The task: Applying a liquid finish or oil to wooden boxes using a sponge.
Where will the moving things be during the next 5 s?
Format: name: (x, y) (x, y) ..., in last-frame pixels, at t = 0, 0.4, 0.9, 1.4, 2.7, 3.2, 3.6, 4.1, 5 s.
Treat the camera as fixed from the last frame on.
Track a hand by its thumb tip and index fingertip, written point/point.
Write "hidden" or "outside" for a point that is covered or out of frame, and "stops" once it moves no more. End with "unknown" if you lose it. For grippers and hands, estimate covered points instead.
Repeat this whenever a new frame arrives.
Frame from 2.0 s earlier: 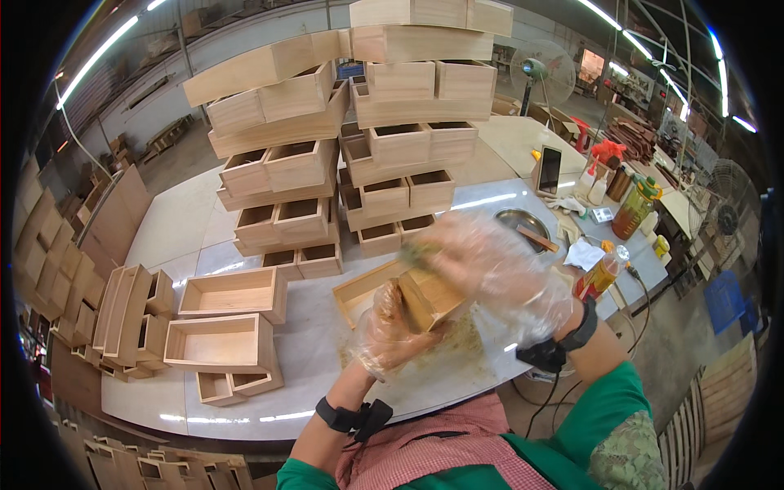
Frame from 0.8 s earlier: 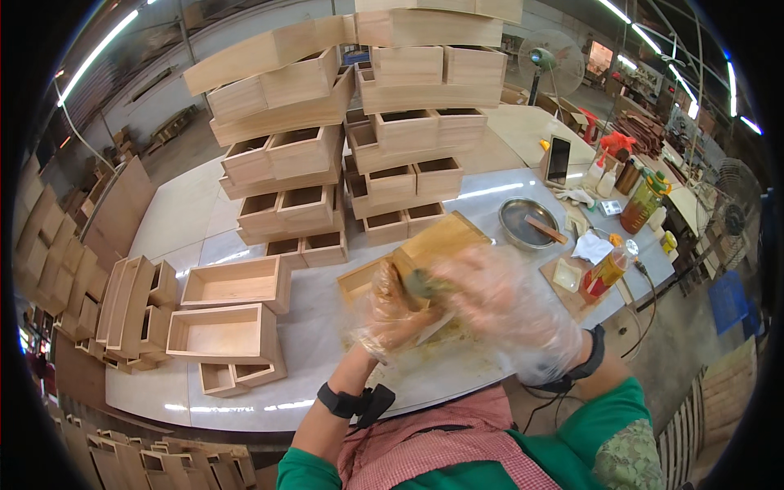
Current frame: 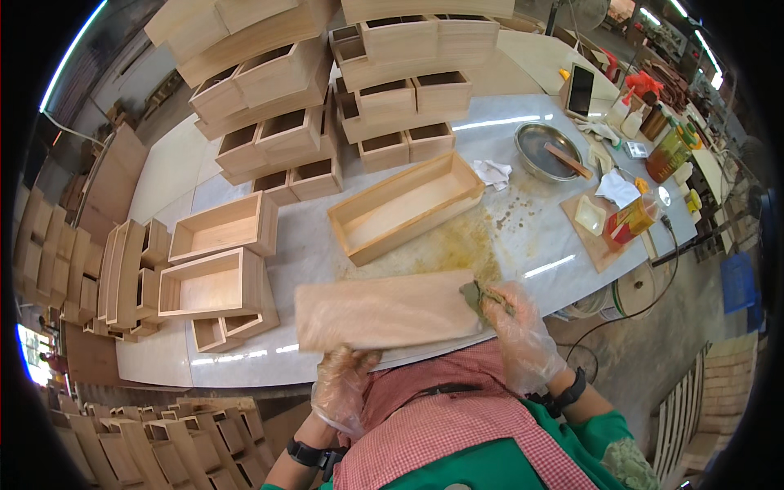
long wooden box: (390, 311) (400, 311) (433, 276) (443, 272) (433, 280) stops
small green sponge: (474, 296) (480, 284) (388, 302) (355, 305) (456, 270) (472, 279) (479, 246) (508, 248) (509, 241)
left hand: (345, 343)/(348, 327) (325, 360)/(294, 315) (400, 344)/(359, 274) (396, 344)/(365, 280) (401, 342)/(359, 278) (400, 343)/(358, 279) (396, 343)/(358, 280) stops
right hand: (487, 308)/(485, 293) (492, 296)/(492, 277) (424, 294)/(414, 281) (391, 317)/(374, 301) (473, 291)/(467, 271) (485, 300)/(477, 283) (491, 264)/(483, 246) (516, 263)/(518, 245) (520, 243)/(522, 236)

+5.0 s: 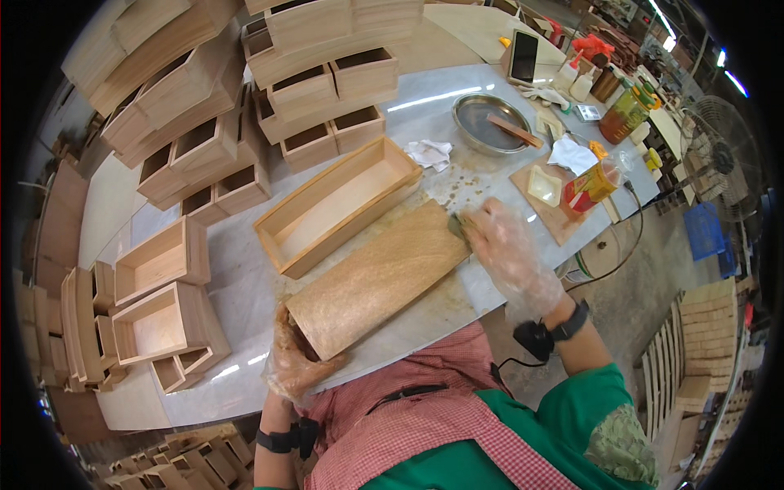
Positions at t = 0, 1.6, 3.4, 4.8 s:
long wooden box: (377, 279) (381, 284) (57, 303) (61, 289)
small green sponge: (457, 227) (482, 230) hidden (585, 276)
left hand: (348, 357)/(296, 294) (325, 335)/(304, 309) (79, 265)/(75, 261) (431, 263)/(428, 225)
right hand: (470, 228)/(471, 219) (490, 231)/(480, 217) (436, 186)/(433, 185) (598, 270)/(587, 259)

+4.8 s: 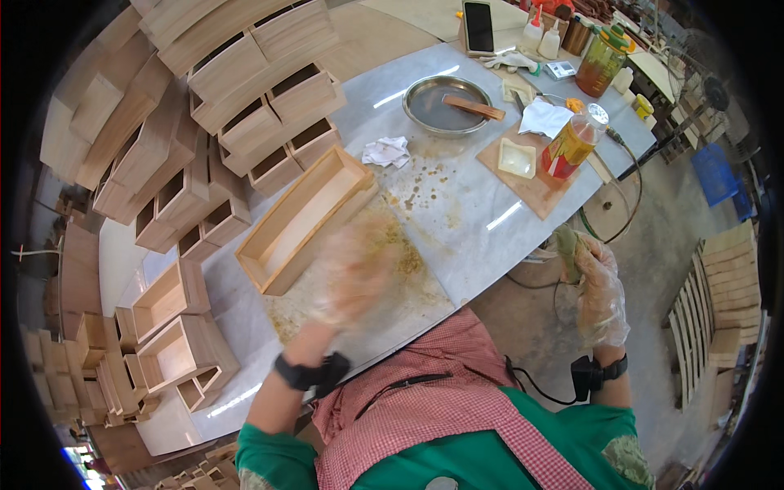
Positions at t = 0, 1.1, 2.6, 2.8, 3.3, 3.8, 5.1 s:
long wooden box: (306, 218) (335, 271) (340, 274) (335, 278) (345, 265) (353, 262) (349, 269)
small green sponge: (567, 251) (362, 166) (326, 247) (339, 183) (291, 329) (297, 371) (332, 262)
left hand: (396, 263)/(387, 227) (312, 351)/(310, 338) (348, 361)/(323, 329) (348, 362)/(321, 328) (346, 355)/(321, 328) (359, 357)/(325, 324) (351, 357)/(319, 328)
right hand: (581, 243)/(568, 232) (376, 194)/(377, 184) (346, 252)/(334, 241) (355, 193)/(349, 181) (310, 331)/(303, 327) (327, 369)/(305, 356) (350, 261)/(331, 253)

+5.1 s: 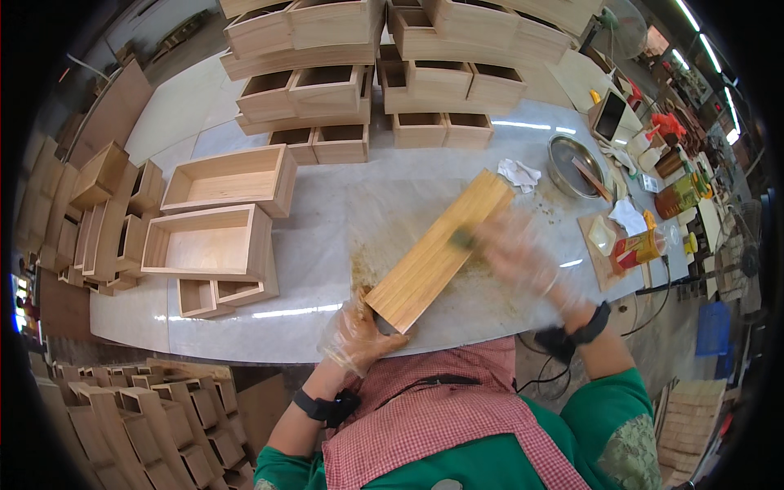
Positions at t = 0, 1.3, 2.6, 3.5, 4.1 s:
long wooden box: (440, 252) (440, 250) (475, 243) (458, 238) (486, 212)
small green sponge: (463, 239) (496, 171) (515, 217) (459, 188) (520, 139)
left hand: (407, 334)/(382, 293) (410, 332)/(382, 292) (465, 286)/(447, 179) (494, 264)/(474, 192) (484, 263)/(459, 177)
right hand: (480, 246)/(469, 230) (508, 183)/(505, 165) (552, 233)/(540, 191) (488, 206)/(481, 176) (544, 152)/(538, 135)

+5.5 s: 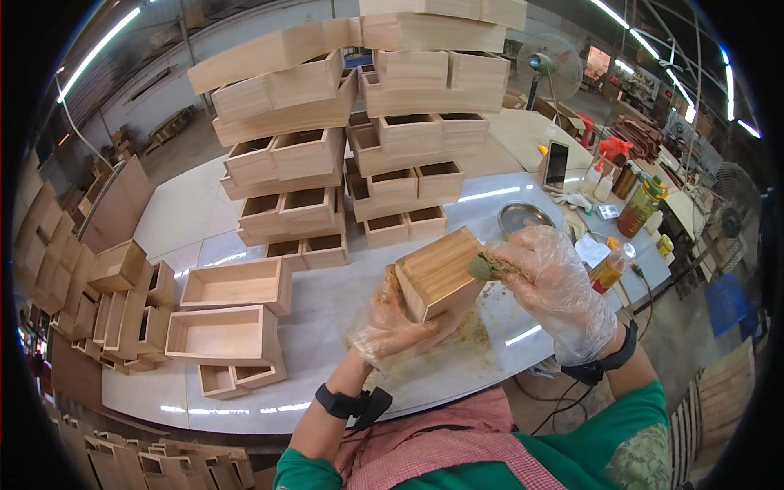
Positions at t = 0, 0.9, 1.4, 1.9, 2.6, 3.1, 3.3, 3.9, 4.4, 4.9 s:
long wooden box: (441, 282) (430, 288) (444, 295) (428, 293) (422, 304) (374, 329) (360, 334) (373, 333) stops
small green sponge: (485, 267) (453, 232) (449, 224) (438, 235) (401, 268) (389, 261) (387, 258) (393, 257) (385, 260) (393, 257)
left hand: (451, 319)/(416, 265) (436, 328)/(403, 267) (444, 336)/(416, 279) (435, 330)/(404, 274) (440, 331)/(407, 269) (314, 445)/(291, 425) (337, 424)/(315, 403) (349, 409)/(328, 390) (350, 403)/(331, 385) (351, 400)/(334, 384)
right hand: (502, 277)/(495, 257) (468, 226)/(463, 218) (461, 219)/(459, 214) (454, 237)/(446, 220) (426, 262)/(410, 243) (405, 264)/(407, 255) (402, 264)/(406, 255) (409, 256)/(417, 251) (403, 261)/(409, 255) (408, 259)/(407, 248)

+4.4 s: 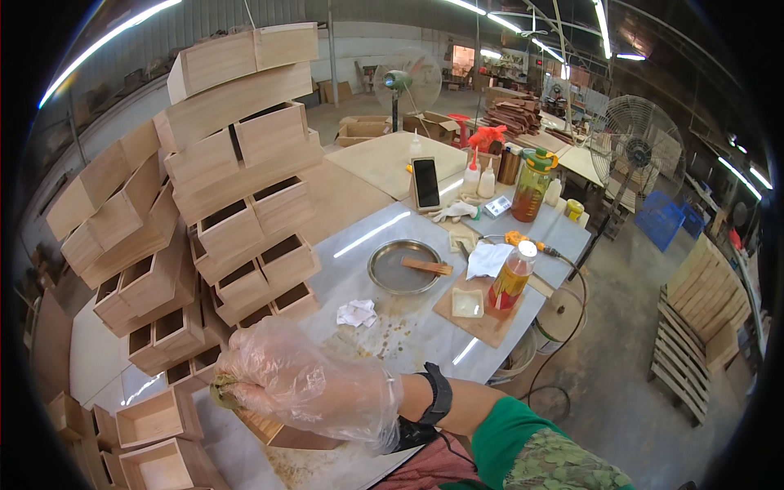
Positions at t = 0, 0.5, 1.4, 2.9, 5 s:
long wooden box: (288, 432) (287, 429) (294, 428) (325, 408) (306, 415)
small green sponge: (222, 393) (226, 390) (228, 391) (244, 378) (410, 268)
left hand: outside/(276, 487) outside/(278, 484) outside/(279, 488) outside (313, 480)/(269, 456)
right hand: (240, 388)/(245, 380) (241, 386)/(236, 376) (245, 384)/(241, 373) (254, 383)/(243, 366) (415, 274)/(414, 268)

